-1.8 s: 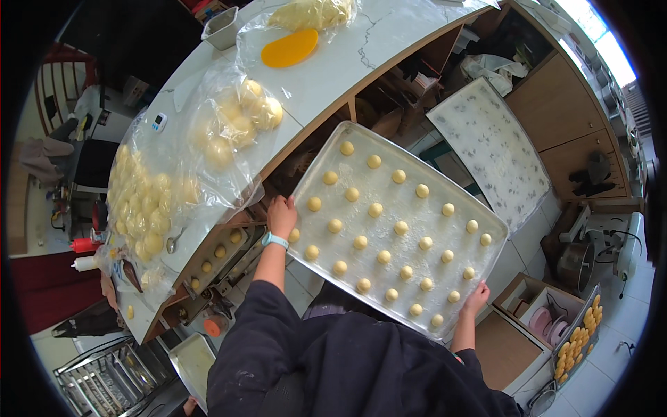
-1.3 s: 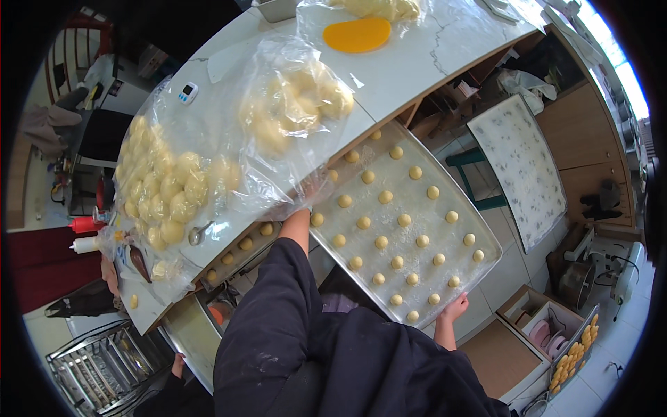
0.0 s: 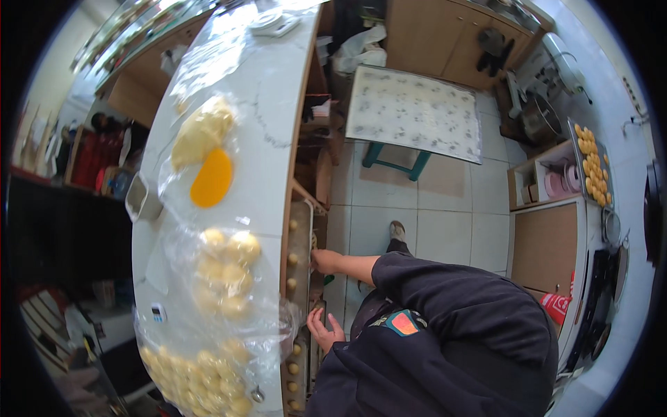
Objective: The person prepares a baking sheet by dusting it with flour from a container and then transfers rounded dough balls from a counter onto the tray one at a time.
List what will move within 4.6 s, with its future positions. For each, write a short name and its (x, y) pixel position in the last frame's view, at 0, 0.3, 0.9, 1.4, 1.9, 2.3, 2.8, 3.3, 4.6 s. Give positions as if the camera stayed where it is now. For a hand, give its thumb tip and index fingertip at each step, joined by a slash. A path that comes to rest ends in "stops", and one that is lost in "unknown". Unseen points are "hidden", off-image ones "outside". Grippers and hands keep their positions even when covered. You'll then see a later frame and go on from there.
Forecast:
square metal flour container: (142, 198) (142, 198) (142, 198) (142, 198) (142, 198) (125, 245) (116, 237) (345, 82) (443, 69)
left hand: (328, 315)/(321, 310) (351, 241)/(348, 235) (359, 184)/(353, 184) (360, 165)/(331, 152) (361, 84)/(301, 55) (126, 253)/(134, 268) (119, 246)/(130, 253) (338, 86)/(339, 100) (349, 263)/(345, 267)
right hand: (309, 262)/(317, 256) (388, 207)/(391, 208) (461, 180)/(462, 180) (459, 182)/(468, 178) (445, 135)/(445, 129) (424, 130)/(422, 126) (417, 133)/(417, 137) (380, 59)/(379, 60) (454, 63)/(458, 60)

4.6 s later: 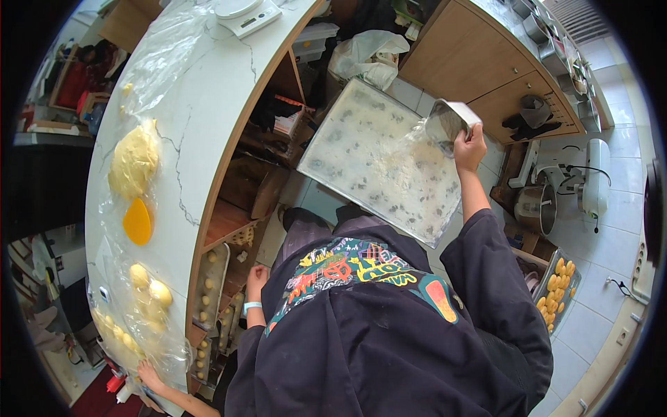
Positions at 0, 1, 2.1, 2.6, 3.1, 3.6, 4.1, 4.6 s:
floured baking sheet: (386, 162) (386, 162) (399, 169) (396, 167) (397, 166) (402, 171) (448, 174) (484, 213)
square metal flour container: (450, 125) (96, 218) hidden hidden hidden hidden hidden hidden
left hand: (265, 269)/(262, 269) (97, 232)/(104, 224) (300, 173)/(284, 164) (296, 169)/(284, 167) (288, 168)/(286, 163) (283, 165)/(286, 154) (309, 128)/(313, 143) (326, 142)/(313, 163)
right hand: (462, 130)/(468, 131) (213, 162)/(214, 157) (438, 241)/(443, 243) (434, 242)/(439, 243) (440, 243)/(445, 243) (454, 237)/(448, 244) (512, 271)/(504, 263) (571, 299)/(573, 262)

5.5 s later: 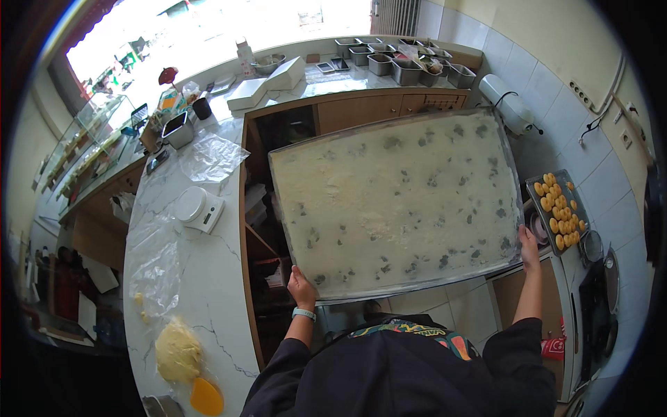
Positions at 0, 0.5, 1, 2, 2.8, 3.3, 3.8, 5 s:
floured baking sheet: (398, 206) (384, 187) (350, 187) (323, 235) (337, 220) (341, 224) (414, 243) (412, 217)
left hand: (294, 265)/(306, 271) (266, 234)/(276, 245) (250, 179)/(259, 167) (167, 190)/(167, 178) (223, 147)/(216, 139) (216, 133)/(211, 125) (251, 248)/(244, 227) (288, 244)/(297, 262)
right hand: (522, 224)/(513, 227) (500, 227)/(487, 229) (426, 265)/(415, 269) (429, 280)/(420, 295) (426, 283)/(416, 295) (427, 286)/(417, 298) (508, 282)/(505, 289) (506, 274)/(501, 273)

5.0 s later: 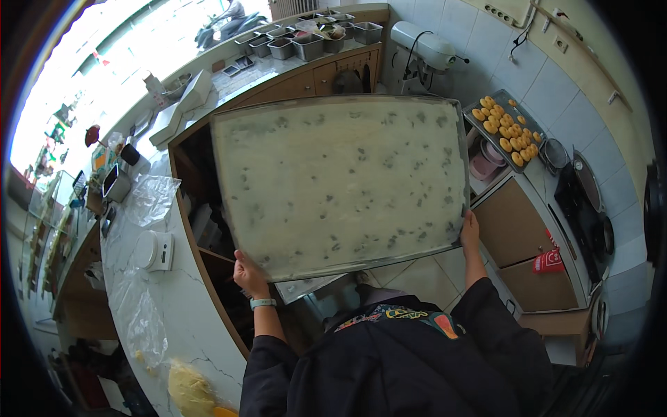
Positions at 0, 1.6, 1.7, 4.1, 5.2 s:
floured baking sheet: (344, 186) (336, 246) (334, 245) (251, 281) (251, 281)
left hand: (235, 254)/(251, 268) (276, 305)/(286, 318) (276, 305)/(286, 317) outside outside
right hand: (466, 209)/(462, 209) (422, 226)/(422, 234) (420, 225)/(420, 233) (197, 324)/(193, 317) (198, 324)/(195, 321)

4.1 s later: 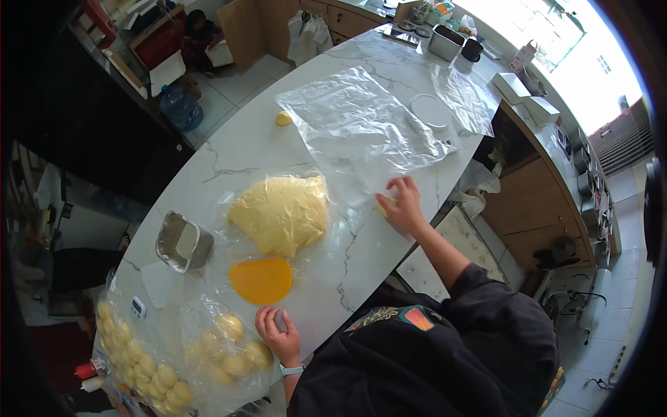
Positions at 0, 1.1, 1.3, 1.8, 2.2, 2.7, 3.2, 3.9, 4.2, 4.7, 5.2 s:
small dough ball: (382, 207) hidden hidden hidden (387, 218) (385, 221) (383, 224) (389, 230) (444, 249) (413, 269) (412, 270)
left hand: (283, 313)/(276, 310) (281, 310)/(276, 309) (279, 311)/(274, 311) (279, 311)/(274, 311) (278, 312)/(272, 311) (281, 312)/(278, 311) (281, 310)/(276, 308) (276, 307)/(267, 305) (281, 309)/(259, 303) (274, 310)/(253, 304) (288, 307)/(266, 302)
right hand: (380, 199)/(387, 193) (377, 199)/(382, 195) (370, 224)/(375, 220) (387, 201)/(392, 198) (383, 221)/(388, 199) (375, 204)/(377, 197) (377, 217)/(379, 195) (380, 235)/(378, 211) (430, 255)/(428, 242) (407, 273)/(413, 261) (337, 192)/(327, 186)

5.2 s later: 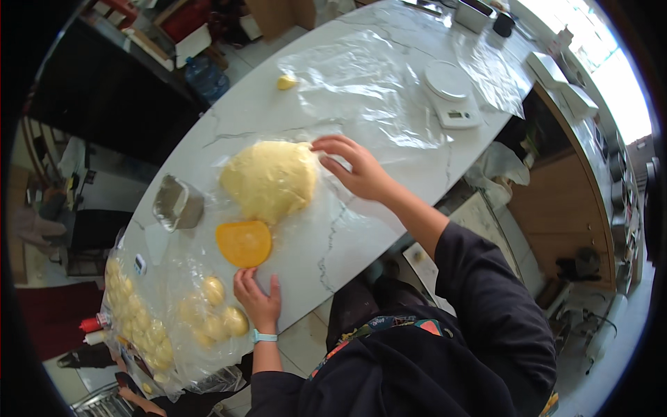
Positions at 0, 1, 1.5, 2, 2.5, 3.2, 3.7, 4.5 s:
small dough ball: (286, 82) (382, 203) hidden hidden hidden (368, 218) (384, 201) (380, 199)
right hand: (327, 158)/(317, 151) (377, 191)/(381, 184) (351, 200)/(355, 193) (370, 216)/(375, 214) (377, 182)/(382, 179) (362, 216)/(356, 197) (379, 207)/(377, 179) (377, 206)/(376, 185)

